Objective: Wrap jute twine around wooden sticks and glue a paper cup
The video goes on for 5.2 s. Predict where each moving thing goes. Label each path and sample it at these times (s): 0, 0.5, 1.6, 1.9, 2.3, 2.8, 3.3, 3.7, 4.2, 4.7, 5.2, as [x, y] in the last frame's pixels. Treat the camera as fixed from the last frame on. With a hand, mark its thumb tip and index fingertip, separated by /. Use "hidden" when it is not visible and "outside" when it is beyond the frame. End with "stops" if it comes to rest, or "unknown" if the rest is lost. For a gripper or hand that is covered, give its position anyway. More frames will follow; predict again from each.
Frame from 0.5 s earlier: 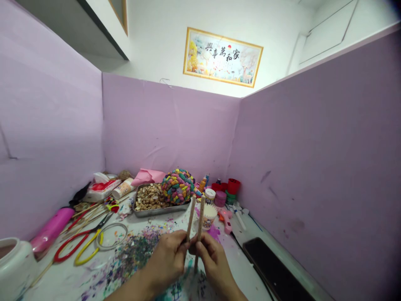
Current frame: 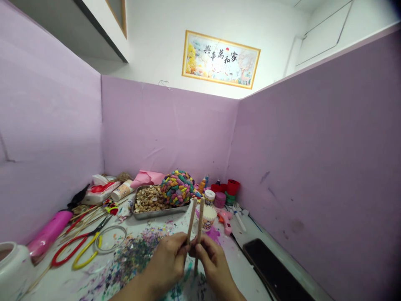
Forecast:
twine-wrapped wooden stick: [190, 227] [190, 227] [176, 228] [176, 231] [176, 231] [188, 267] [188, 267] [188, 267] [186, 254] [204, 236] [196, 232]
twine-wrapped wooden stick: [199, 234] [199, 234] [207, 224] [207, 224] [202, 229] [192, 270] [213, 284] [208, 279] [162, 222] [186, 229] [191, 227]
left hand: [189, 245]/[193, 256] [188, 245]/[193, 256] [180, 233]/[180, 237] [175, 228]/[176, 230] [172, 227]/[175, 227] [202, 270]/[192, 281] outside outside [165, 223]/[163, 229] [187, 248]/[190, 258] [188, 255]/[192, 263]
right hand: [195, 244]/[190, 249] [195, 245]/[190, 250] [202, 236]/[200, 236] [202, 235]/[200, 236] [198, 239]/[195, 240] [192, 251]/[196, 265] [207, 235]/[195, 240] [207, 230]/[187, 246] [190, 256]/[191, 261] [204, 247]/[203, 247] [195, 252]/[193, 249]

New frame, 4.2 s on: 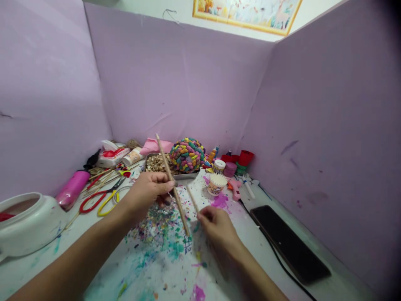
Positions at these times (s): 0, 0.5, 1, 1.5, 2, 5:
twine-wrapped wooden stick: [198, 213] [221, 198] [210, 194] [210, 198] [209, 199] hidden
twine-wrapped wooden stick: [172, 184] [197, 191] [201, 190] [202, 194] [202, 194] hidden
left hand: [176, 184]/[174, 190] [198, 208]/[201, 216] [199, 213]/[202, 219] stops
right hand: [200, 214]/[200, 217] [215, 208]/[214, 208] [205, 211]/[204, 209] [205, 212]/[202, 210] [204, 211]/[201, 211] unknown

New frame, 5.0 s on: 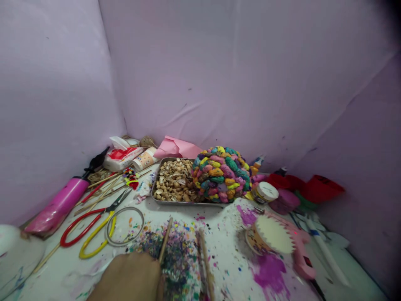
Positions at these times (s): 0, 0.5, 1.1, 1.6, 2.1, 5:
paper cup with zigzag rim: [269, 237] [269, 237] [271, 253] outside [200, 269] outside
pink hot glue gun: [299, 245] [299, 245] [299, 245] [299, 245] [291, 233] [288, 294]

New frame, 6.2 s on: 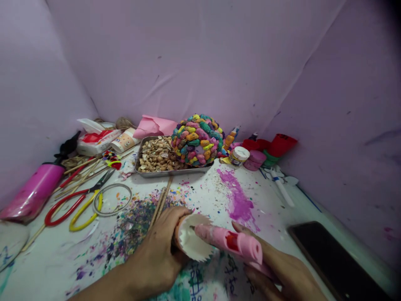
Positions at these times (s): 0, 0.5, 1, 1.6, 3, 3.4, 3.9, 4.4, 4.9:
pink hot glue gun: [233, 243] [229, 241] [228, 241] [229, 241] [235, 244] [241, 244] [243, 242] [249, 243] [256, 244]
right hand: [250, 270]/[236, 229] [241, 268]/[229, 226] [241, 268]/[226, 229] [245, 263]/[226, 230] [249, 265]/[231, 230] [256, 266]/[236, 229] [256, 263]/[237, 227] [263, 265]/[244, 225] [269, 267]/[251, 230]

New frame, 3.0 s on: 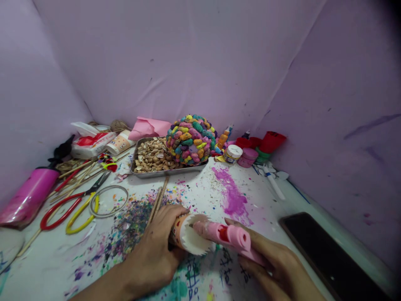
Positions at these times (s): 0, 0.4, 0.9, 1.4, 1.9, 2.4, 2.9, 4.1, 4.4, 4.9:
paper cup with zigzag rim: [190, 233] [189, 232] [189, 233] [189, 232] [190, 231] [190, 231] [190, 231] [188, 228] [179, 211] [182, 214]
pink hot glue gun: [227, 236] [232, 235] [233, 233] [239, 233] [245, 234] [248, 233] [251, 233] [255, 228] [279, 202] [221, 191]
right hand: [241, 255]/[223, 223] [246, 254]/[228, 221] [247, 252]/[228, 219] [253, 253]/[235, 218] [259, 255]/[242, 222] [263, 254]/[248, 225] [265, 255]/[250, 226] [267, 251]/[252, 223] [281, 230]/[270, 219] [212, 212]/[212, 205]

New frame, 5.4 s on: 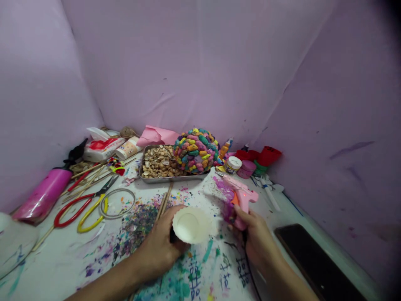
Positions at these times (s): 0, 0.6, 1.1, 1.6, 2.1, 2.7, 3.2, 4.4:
twine-wrapped wooden stick: [165, 206] [165, 206] [165, 206] [165, 206] [139, 246] [192, 253] [211, 243] [284, 233]
paper cup with zigzag rim: [190, 227] [165, 188] [118, 156] [139, 169] [141, 173] [157, 192] [173, 212] [177, 217]
pink hot glue gun: [241, 196] [233, 197] [238, 203] stops
left hand: [190, 241]/[192, 210] [173, 214]/[168, 180] [131, 174]/[121, 141] [145, 186]/[141, 162] [149, 189]/[146, 167] [167, 204]/[160, 187] [180, 224]/[178, 209] [187, 235]/[173, 211]
right hand: [231, 205]/[235, 211] [229, 214]/[227, 207] [158, 221]/[161, 224] [158, 219]/[160, 229] [157, 225]/[157, 229] [183, 235]/[183, 241] [185, 232]/[179, 228] [264, 202]/[252, 197]

